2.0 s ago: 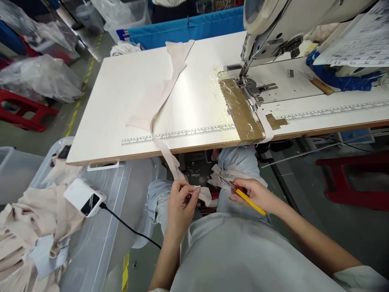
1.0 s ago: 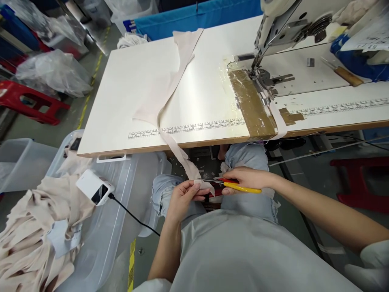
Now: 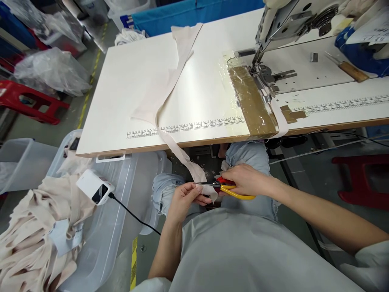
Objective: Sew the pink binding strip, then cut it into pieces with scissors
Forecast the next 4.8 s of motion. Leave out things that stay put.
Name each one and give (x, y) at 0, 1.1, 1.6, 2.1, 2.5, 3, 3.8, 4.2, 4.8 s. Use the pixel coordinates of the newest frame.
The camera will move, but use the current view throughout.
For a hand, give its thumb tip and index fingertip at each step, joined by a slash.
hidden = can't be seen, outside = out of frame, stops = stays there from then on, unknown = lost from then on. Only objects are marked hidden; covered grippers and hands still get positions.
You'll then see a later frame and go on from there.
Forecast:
red and yellow scissors: (223, 187) hidden (267, 191) (224, 185) (221, 186) (219, 186) (258, 182) (235, 190) (233, 201)
pink fabric binding strip: (157, 114) (172, 119) (178, 124) (179, 125) (180, 124) (181, 120) (187, 102) (190, 114) (192, 121)
left hand: (203, 184)/(202, 190) (165, 104)/(167, 116) (198, 177)/(200, 181) (196, 185)/(199, 191) (196, 187)/(199, 193) (195, 187)/(198, 195) (190, 185)/(189, 186) (207, 188)/(206, 194) (207, 201)/(206, 205)

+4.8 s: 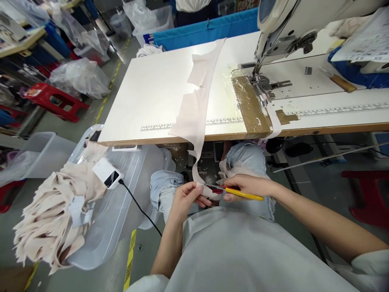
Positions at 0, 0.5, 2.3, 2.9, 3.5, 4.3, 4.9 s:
red and yellow scissors: (229, 190) (227, 189) hidden (225, 180) (224, 180) (247, 177) (231, 181)
pink fabric binding strip: (198, 118) (198, 114) (200, 113) (200, 113) (201, 112) (199, 113) (174, 109)
left hand: (205, 186)/(204, 192) (206, 183)/(205, 191) (201, 171)/(201, 176) (203, 171)/(204, 178) (205, 172)/(205, 180) (187, 164)/(187, 168) (207, 173)/(206, 180)

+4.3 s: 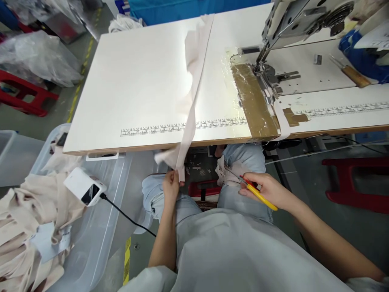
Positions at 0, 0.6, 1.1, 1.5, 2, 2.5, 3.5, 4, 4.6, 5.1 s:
red and yellow scissors: (250, 187) (233, 192) (228, 192) (226, 193) (224, 191) (230, 187) (248, 199) (256, 204) (222, 190) (220, 189)
pink fabric binding strip: (192, 109) (163, 109) (163, 109) (163, 109) (163, 109) (165, 110) (181, 125) (180, 121) (182, 122) (183, 119)
left hand: (181, 170)/(181, 173) (207, 188)/(205, 193) (202, 187)/(204, 193) (201, 189)/(202, 196) (205, 189)/(202, 198) (211, 188)/(210, 191) (175, 132)/(177, 134) (203, 189)/(202, 191) (198, 190)/(199, 195) (196, 190)/(198, 195)
right hand: (237, 190)/(252, 191) (224, 200)/(237, 197) (221, 202)/(236, 195) (219, 201)/(237, 192) (218, 200)/(236, 192) (219, 198)/(231, 192) unknown

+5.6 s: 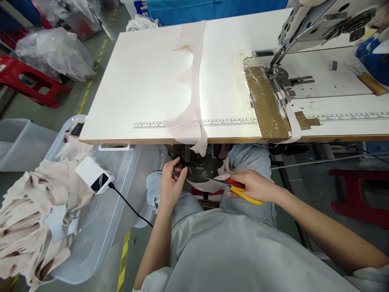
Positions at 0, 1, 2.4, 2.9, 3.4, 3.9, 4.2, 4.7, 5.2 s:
red and yellow scissors: (234, 188) (235, 190) (223, 187) (238, 182) outside (280, 190) (239, 190) (226, 188) (225, 188)
pink fabric binding strip: (194, 105) (177, 110) (176, 109) (176, 106) (172, 122) (192, 110) (194, 111) stops
left hand: (188, 167)/(181, 157) (205, 180)/(204, 185) (204, 183)/(204, 191) (208, 153)/(204, 153) (174, 99)/(175, 106) (205, 180)/(203, 184) (203, 183)/(203, 188) (201, 185)/(202, 191) (202, 186)/(202, 192)
right hand: (224, 192)/(241, 188) (227, 195)/(239, 194) (217, 194)/(232, 188) (225, 184)/(233, 187) (360, 181)/(357, 191) unknown

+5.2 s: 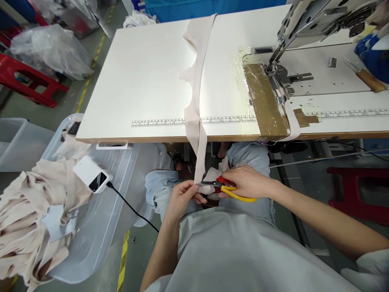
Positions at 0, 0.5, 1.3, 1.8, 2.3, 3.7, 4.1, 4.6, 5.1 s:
red and yellow scissors: (224, 187) (231, 191) (257, 187) (255, 198) (246, 210) (226, 184) (262, 188) hidden hidden
pink fabric binding strip: (194, 109) (197, 99) (198, 102) (194, 110) (196, 118) (195, 102) (203, 91) (188, 115) (177, 117)
left hand: (201, 184)/(201, 190) (189, 164)/(182, 156) (192, 164)/(193, 168) (194, 197)/(197, 188) (214, 211)/(211, 210) (209, 185)/(208, 190) (204, 117)/(202, 107) (180, 108)/(181, 118) (196, 183)/(196, 184)
right hand: (218, 193)/(233, 188) (224, 197)/(241, 193) (242, 192)/(259, 193) (243, 202)/(257, 205) (236, 224)/(249, 215) (218, 194)/(234, 187) (243, 185)/(248, 188) unknown

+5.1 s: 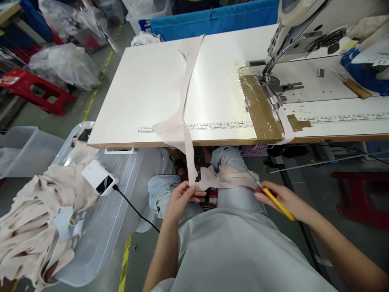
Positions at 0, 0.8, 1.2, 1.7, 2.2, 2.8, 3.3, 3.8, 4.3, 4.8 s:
red and yellow scissors: hidden (220, 189) (220, 189) (217, 188) (233, 192) (224, 188) (226, 188) (226, 187) (225, 186) (227, 189)
pink fabric binding strip: (179, 123) (187, 120) (187, 119) (188, 116) (189, 110) (198, 107) stops
left hand: (197, 185)/(197, 187) (197, 187)/(197, 192) (197, 188)/(197, 192) (196, 186)/(196, 191) (189, 160)/(189, 163) (195, 188)/(197, 190) (198, 188)/(198, 190) (198, 187)/(195, 185) (199, 188)/(192, 180) (198, 186)/(191, 175)

